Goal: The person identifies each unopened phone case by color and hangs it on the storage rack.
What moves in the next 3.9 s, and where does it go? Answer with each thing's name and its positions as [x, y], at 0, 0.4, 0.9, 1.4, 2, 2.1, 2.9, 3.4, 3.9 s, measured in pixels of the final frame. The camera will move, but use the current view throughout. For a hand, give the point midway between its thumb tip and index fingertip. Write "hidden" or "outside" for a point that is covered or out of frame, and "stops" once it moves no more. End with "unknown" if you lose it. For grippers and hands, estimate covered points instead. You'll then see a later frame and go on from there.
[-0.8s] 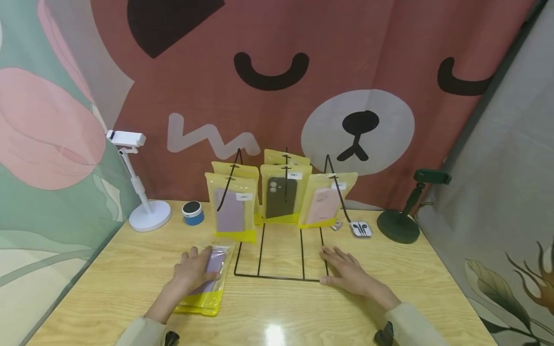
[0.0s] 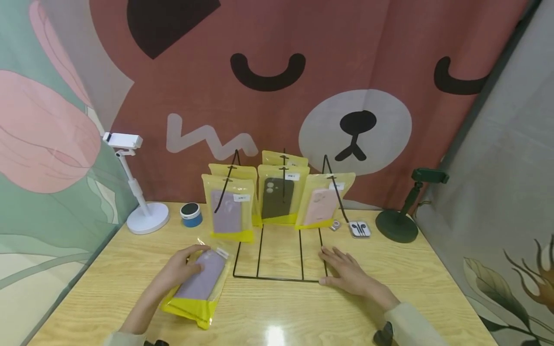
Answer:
purple phone case in yellow packaging: [200, 281] [199, 295] [214, 286] [216, 272] [209, 257] [210, 257] [219, 244] [222, 229] [228, 220]
left hand: [208, 257] [207, 272] [214, 271] [206, 263] [196, 247] [197, 246] [208, 229] [211, 221] [209, 230]

